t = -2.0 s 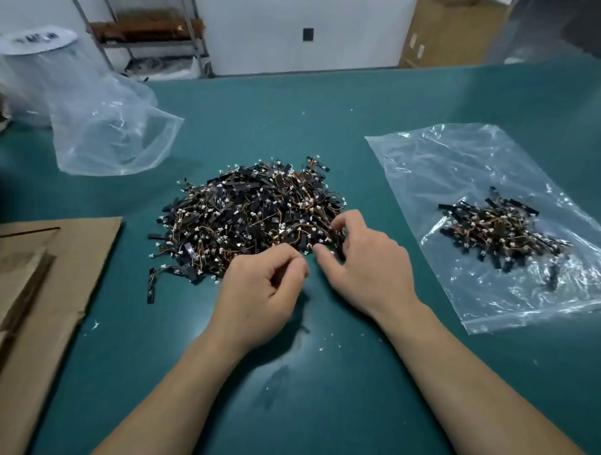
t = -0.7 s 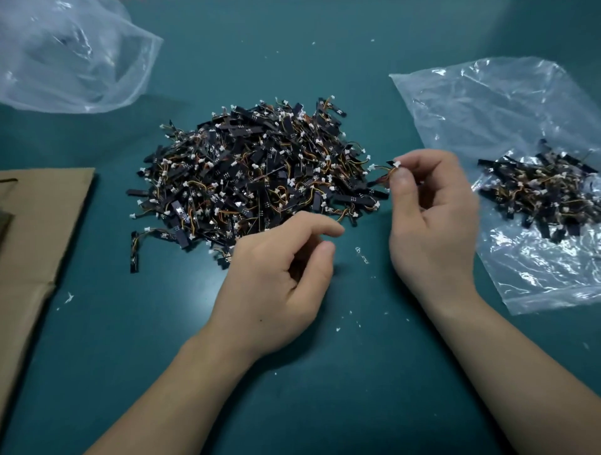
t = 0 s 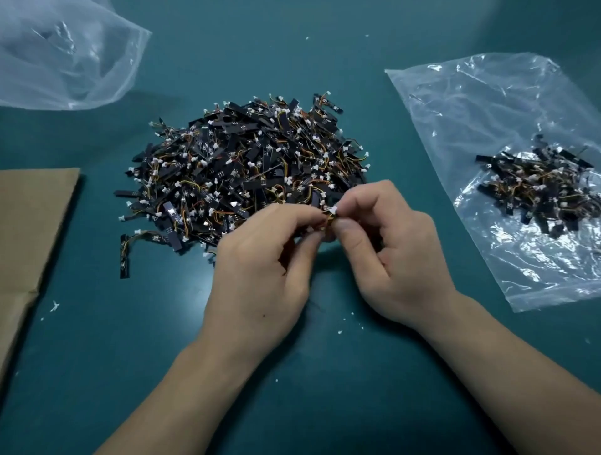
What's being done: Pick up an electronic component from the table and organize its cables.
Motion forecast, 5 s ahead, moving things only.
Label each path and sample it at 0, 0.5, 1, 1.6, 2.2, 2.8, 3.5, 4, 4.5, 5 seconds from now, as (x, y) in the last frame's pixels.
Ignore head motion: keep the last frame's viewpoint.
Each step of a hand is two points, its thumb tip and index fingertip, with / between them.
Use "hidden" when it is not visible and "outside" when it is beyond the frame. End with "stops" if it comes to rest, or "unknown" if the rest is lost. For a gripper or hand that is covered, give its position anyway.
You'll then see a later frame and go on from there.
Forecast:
black circuit strip with wires and white plug: (331, 216) (349, 229) (361, 199) (339, 198) (346, 228) (343, 235) (346, 240) (339, 257) (345, 256) (347, 260)
left hand: (315, 230)/(320, 211) (333, 239)/(341, 227) (298, 220)/(306, 217) (255, 236)/(283, 171) (329, 226)/(335, 229) (331, 229)/(333, 239) (336, 238)/(336, 251) (333, 259)/(320, 281) (333, 249)/(332, 274) (333, 254)/(336, 275)
right hand: (341, 215)/(339, 207) (359, 232)/(356, 222) (369, 207)/(367, 191) (349, 204)/(342, 197) (365, 224)/(363, 235) (352, 231)/(353, 263) (359, 236)/(351, 265) (350, 252)/(355, 284) (356, 254)/(369, 287) (358, 254)/(368, 286)

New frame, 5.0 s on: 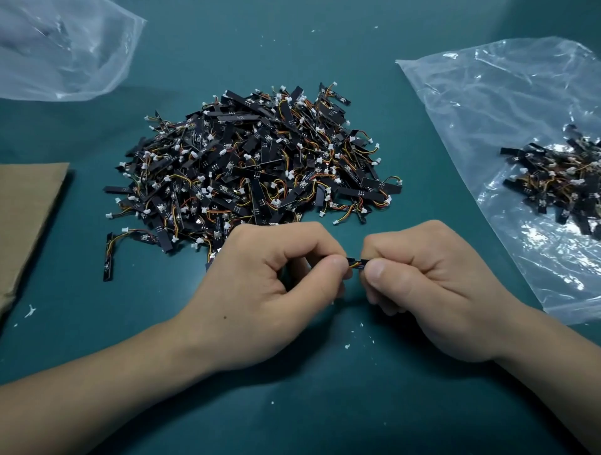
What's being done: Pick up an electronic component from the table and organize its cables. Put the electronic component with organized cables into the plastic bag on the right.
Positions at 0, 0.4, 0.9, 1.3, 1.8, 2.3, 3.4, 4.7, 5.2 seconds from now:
black circuit strip with wires and white plug: (354, 263) (356, 266) (413, 187) (491, 123) stops
left hand: (338, 255)/(341, 280) (339, 255)/(337, 282) (310, 233)/(322, 224) (330, 268)/(339, 268) (332, 275)/(333, 257) (320, 252)/(327, 174) (363, 276)/(344, 287) (333, 259)/(322, 278) (332, 265)/(318, 280)
right hand: (367, 256)/(379, 294) (367, 261)/(380, 302) (406, 222)/(401, 259) (369, 228)/(351, 239) (375, 227)/(373, 181) (384, 213)/(380, 209) (365, 254)/(356, 258) (361, 252)/(363, 280) (356, 258)/(364, 282)

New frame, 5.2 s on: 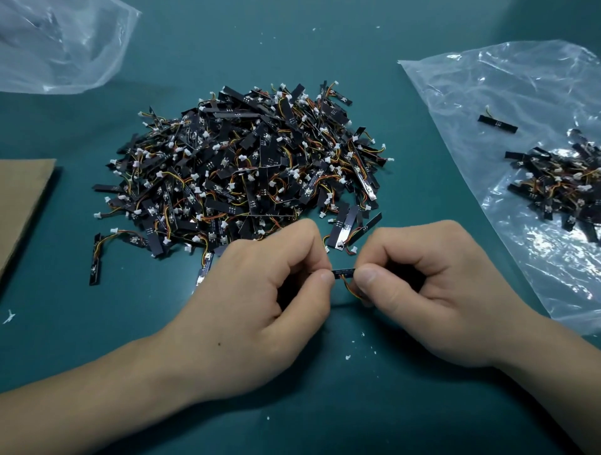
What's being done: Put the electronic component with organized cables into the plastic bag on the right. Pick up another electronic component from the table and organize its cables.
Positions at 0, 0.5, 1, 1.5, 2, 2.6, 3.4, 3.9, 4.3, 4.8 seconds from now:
black circuit strip with wires and white plug: (344, 274) (341, 271) (345, 268) (344, 274) (543, 104) (515, 139) stops
black circuit strip with wires and white plug: hidden hidden hidden hidden hidden hidden (340, 256) (353, 264) (367, 236) (349, 241)
left hand: (334, 272)/(319, 288) (333, 273)/(315, 290) (334, 270)/(324, 286) (333, 274)/(318, 293) (327, 255)/(341, 266) (333, 304)/(333, 251) (315, 243)/(307, 254) (315, 243)/(312, 252) (349, 301)/(347, 302) (302, 240)/(303, 254)
right hand: (359, 265)/(367, 290) (354, 259)/(361, 284) (357, 264)/(370, 289) (353, 269)/(366, 292) (434, 192)/(410, 165) (392, 223)/(377, 225) (376, 234)/(382, 216) (378, 268)/(371, 293) (390, 236)/(380, 273) (372, 248)/(367, 285)

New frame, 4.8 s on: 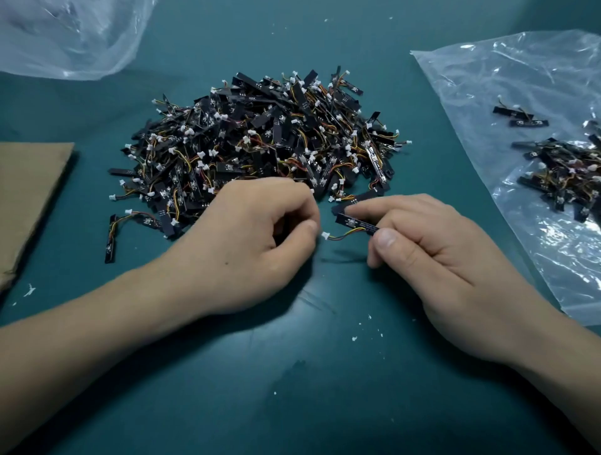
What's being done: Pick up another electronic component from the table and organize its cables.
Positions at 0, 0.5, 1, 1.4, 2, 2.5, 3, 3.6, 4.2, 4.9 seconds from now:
black circuit strip with wires and white plug: (358, 224) (363, 231) (348, 229) (349, 240) (350, 252) (357, 254) (358, 257) (354, 258) (353, 261) hidden
left hand: (311, 223)/(311, 236) (341, 217)/(355, 209) (357, 242)/(362, 259) (350, 242)/(348, 248) (346, 254)/(336, 265) (351, 254)/(340, 269) (351, 254)/(339, 268) (345, 255)/(336, 271) (341, 256)/(332, 271) (341, 271)/(353, 236)
right hand: (381, 231)/(375, 268) (383, 231)/(370, 258) (371, 232)/(369, 274) (375, 242)/(373, 277) (370, 251)/(372, 287) (377, 252)/(380, 294) (376, 253)/(385, 293) (373, 256)/(378, 293) (363, 263)/(376, 297) (412, 199)/(382, 194)

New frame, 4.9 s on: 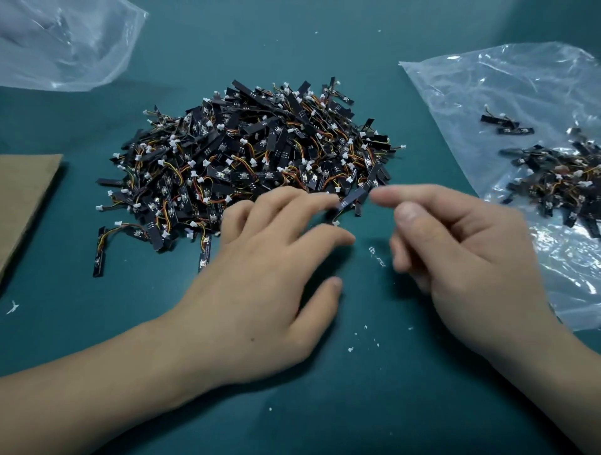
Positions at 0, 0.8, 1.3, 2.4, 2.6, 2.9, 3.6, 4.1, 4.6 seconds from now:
black circuit strip with wires and white plug: hidden hidden (343, 251) (340, 261) (341, 269) (341, 264) (341, 261) (348, 272) (343, 271)
left hand: (335, 280)/(346, 244) (337, 259)/(352, 240) (343, 252)/(336, 196) (329, 271)/(315, 289) (332, 270)/(320, 294) (334, 261)/(314, 297) (332, 261)/(323, 301) (333, 269)/(325, 302) (330, 264)/(303, 300)
right hand: (403, 207)/(374, 201) (378, 225)/(368, 204) (375, 254)/(368, 198) (351, 256)/(357, 282) (354, 261)/(360, 285) (352, 263)/(353, 288) (353, 253)/(349, 277) (360, 268)/(357, 296) (356, 271)/(360, 297)

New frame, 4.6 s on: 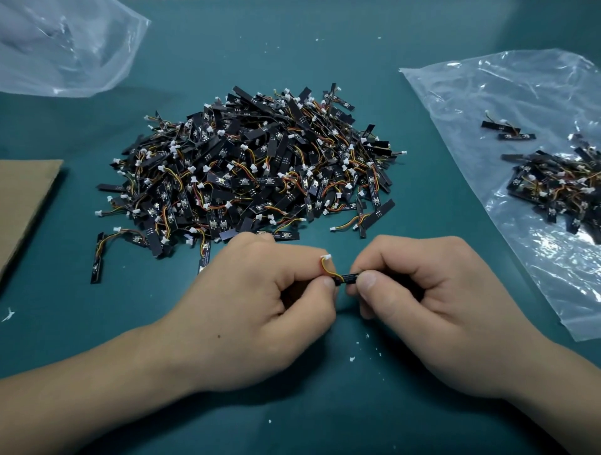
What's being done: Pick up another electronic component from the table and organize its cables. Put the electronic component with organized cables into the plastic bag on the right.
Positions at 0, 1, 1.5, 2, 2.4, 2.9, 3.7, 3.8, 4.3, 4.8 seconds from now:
black circuit strip with wires and white plug: (345, 279) (343, 282) (341, 278) (344, 252) (548, 139) (497, 169) stops
black circuit strip with wires and white plug: (377, 214) (377, 214) (377, 214) (377, 214) (377, 214) (379, 233) (356, 244) (355, 237) (342, 258) (351, 270)
left hand: (331, 271)/(304, 308) (330, 280)/(320, 315) (330, 275)/(317, 305) (329, 244)/(345, 266) (339, 250)/(304, 292) (347, 271)/(307, 302) (332, 253)/(327, 252) (334, 251)/(323, 250) (347, 263)/(330, 282) (338, 261)/(340, 294)
right hand: (358, 278)/(362, 305) (357, 280)/(365, 308) (350, 276)/(347, 301) (373, 265)/(373, 298) (433, 194)/(442, 143) (381, 249)/(374, 230) (383, 235)/(373, 263) (380, 236)/(377, 266) (367, 257)/(359, 275) (369, 265)/(368, 302)

